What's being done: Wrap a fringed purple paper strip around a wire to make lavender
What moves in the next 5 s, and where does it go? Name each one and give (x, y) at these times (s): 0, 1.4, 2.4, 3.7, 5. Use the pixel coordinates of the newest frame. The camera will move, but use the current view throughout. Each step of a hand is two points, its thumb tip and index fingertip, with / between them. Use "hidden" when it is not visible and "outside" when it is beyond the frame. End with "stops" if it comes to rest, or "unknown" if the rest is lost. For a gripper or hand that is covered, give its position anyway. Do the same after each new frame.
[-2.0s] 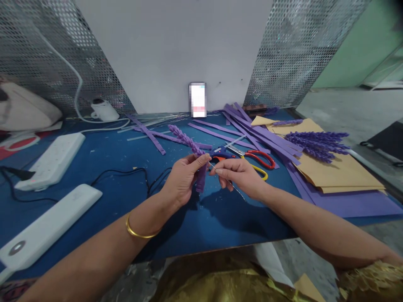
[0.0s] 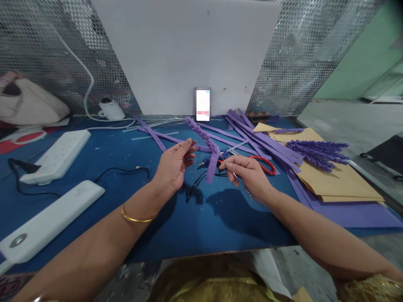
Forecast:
purple paper lavender sprig on wire: (211, 145) (203, 150) (198, 149) (186, 142) (189, 142)
blue hot glue gun: (224, 156) (224, 156) (224, 139) (222, 168) (222, 167)
left hand: (196, 138)/(195, 144) (215, 152)/(214, 160) (211, 149)/(209, 154) (198, 140)/(198, 142) (200, 140)/(199, 142)
right hand: (225, 164)/(221, 170) (220, 171)/(217, 179) (235, 148)/(239, 153) (216, 181)/(223, 175) (216, 178)/(229, 178)

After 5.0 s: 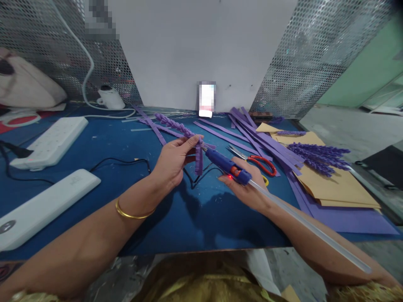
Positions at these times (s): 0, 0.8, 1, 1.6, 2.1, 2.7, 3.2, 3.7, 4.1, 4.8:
purple paper lavender sprig on wire: (191, 136) (190, 135) (190, 135) (186, 134) (186, 136) (185, 136) (191, 139) (194, 140) (221, 164) (231, 166)
blue hot glue gun: (225, 164) (224, 166) (224, 166) (223, 165) (230, 160) (254, 137) (224, 153) (225, 155) (221, 157) (221, 157)
left hand: (203, 135)/(202, 137) (202, 134)/(201, 136) (201, 133)/(200, 135) (199, 131)/(196, 135) (196, 132)/(195, 136) (195, 133)/(194, 136) (201, 138)/(202, 141) (204, 140)/(205, 142) (235, 173)/(233, 177) (238, 178)/(233, 180)
right hand: (217, 176)/(231, 176) (217, 177)/(233, 179) (216, 178)/(232, 181) (217, 177)/(233, 180) (224, 174)/(226, 174) (254, 136)/(246, 147) (223, 160)/(227, 150) (225, 163)/(226, 161) (227, 163)/(219, 163) (232, 174)/(225, 164)

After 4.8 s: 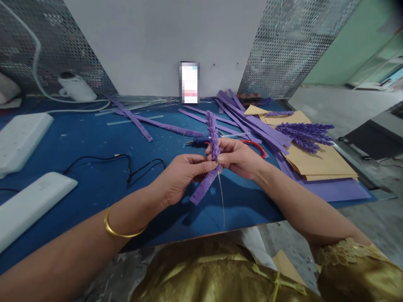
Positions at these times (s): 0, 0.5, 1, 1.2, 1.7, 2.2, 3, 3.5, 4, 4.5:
left hand: (222, 165)/(219, 167) (221, 170)/(217, 178) (220, 173)/(217, 178) (220, 172)/(219, 175) (221, 169)/(220, 172) (220, 165)/(218, 173) (220, 166)/(217, 172) (219, 168)/(217, 174) (221, 171)/(216, 177) (222, 169)/(215, 178)
right hand: (216, 161)/(209, 151) (216, 157)/(211, 155) (209, 165)/(217, 163) (208, 162)/(218, 161) (209, 155)/(209, 156) (210, 156)/(211, 155) (217, 156)/(215, 152) (209, 163)/(217, 156) (207, 161)/(212, 161) (206, 159)/(214, 161)

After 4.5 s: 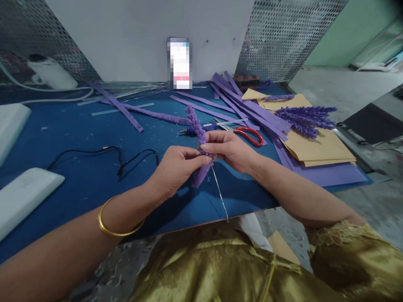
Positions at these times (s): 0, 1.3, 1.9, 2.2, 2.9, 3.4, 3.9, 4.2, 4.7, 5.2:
purple paper lavender sprig on wire: (204, 144) (212, 140) (209, 142) (208, 141) (206, 140) (204, 141) (210, 140) (209, 141) (207, 139) (202, 139)
left hand: (216, 158)/(210, 168) (215, 151)/(212, 159) (213, 158)/(212, 162) (212, 159)/(213, 163) (215, 160)/(213, 163) (214, 153)/(210, 158) (213, 154)/(210, 162) (212, 156)/(210, 164) (211, 155)/(210, 161) (210, 156)/(207, 162)
right hand: (199, 147)/(208, 150) (209, 136)/(206, 134) (205, 152)/(210, 147) (201, 152)/(209, 147) (199, 149)/(210, 148) (205, 144)/(204, 139) (208, 142)/(210, 139) (207, 150)/(211, 146) (201, 148)/(211, 143) (197, 149)/(207, 143)

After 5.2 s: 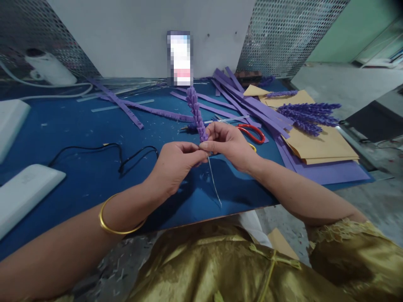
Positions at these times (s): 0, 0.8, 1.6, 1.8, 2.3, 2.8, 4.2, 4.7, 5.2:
purple paper lavender sprig on wire: (203, 135) (181, 114) (178, 122) (178, 117) (182, 118) (176, 122) stops
left hand: (211, 152)/(209, 158) (193, 121)/(197, 128) (201, 129)/(197, 134) (197, 125)/(198, 132) (200, 129)/(193, 133) (201, 127)/(195, 135) (159, 92)/(168, 104) (174, 103)/(172, 110) (142, 76)/(153, 95)
right hand: (198, 145)/(208, 139) (201, 142)/(202, 150) (204, 148)/(205, 154) (203, 145)/(204, 153) (203, 145)/(205, 152) (205, 150)/(205, 155) (202, 148)/(202, 154) stops

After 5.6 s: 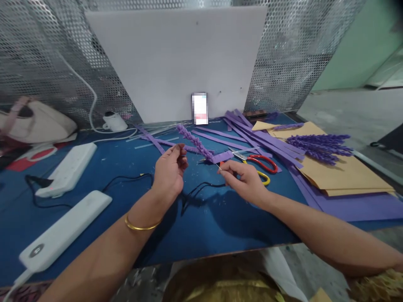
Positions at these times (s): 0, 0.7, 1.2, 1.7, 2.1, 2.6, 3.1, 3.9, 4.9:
purple paper lavender sprig on wire: (204, 151) (208, 151) (209, 151) (205, 152) (198, 153) (200, 159) (199, 161) (199, 161) (201, 154)
left hand: (184, 145)/(184, 146) (204, 153)/(201, 155) (202, 148)/(198, 156) (213, 157)/(208, 159) (211, 155)/(207, 162) (203, 149)/(198, 154) (190, 143)/(187, 151) (178, 137)/(175, 142) (198, 145)/(194, 151)
right hand: (222, 173)/(221, 178) (223, 170)/(221, 176) (224, 170)/(222, 175) (221, 173)/(220, 178) (219, 177)/(219, 183) (218, 178)/(220, 185) (219, 179)/(220, 186) (221, 180)/(221, 186) (219, 176)/(218, 181)

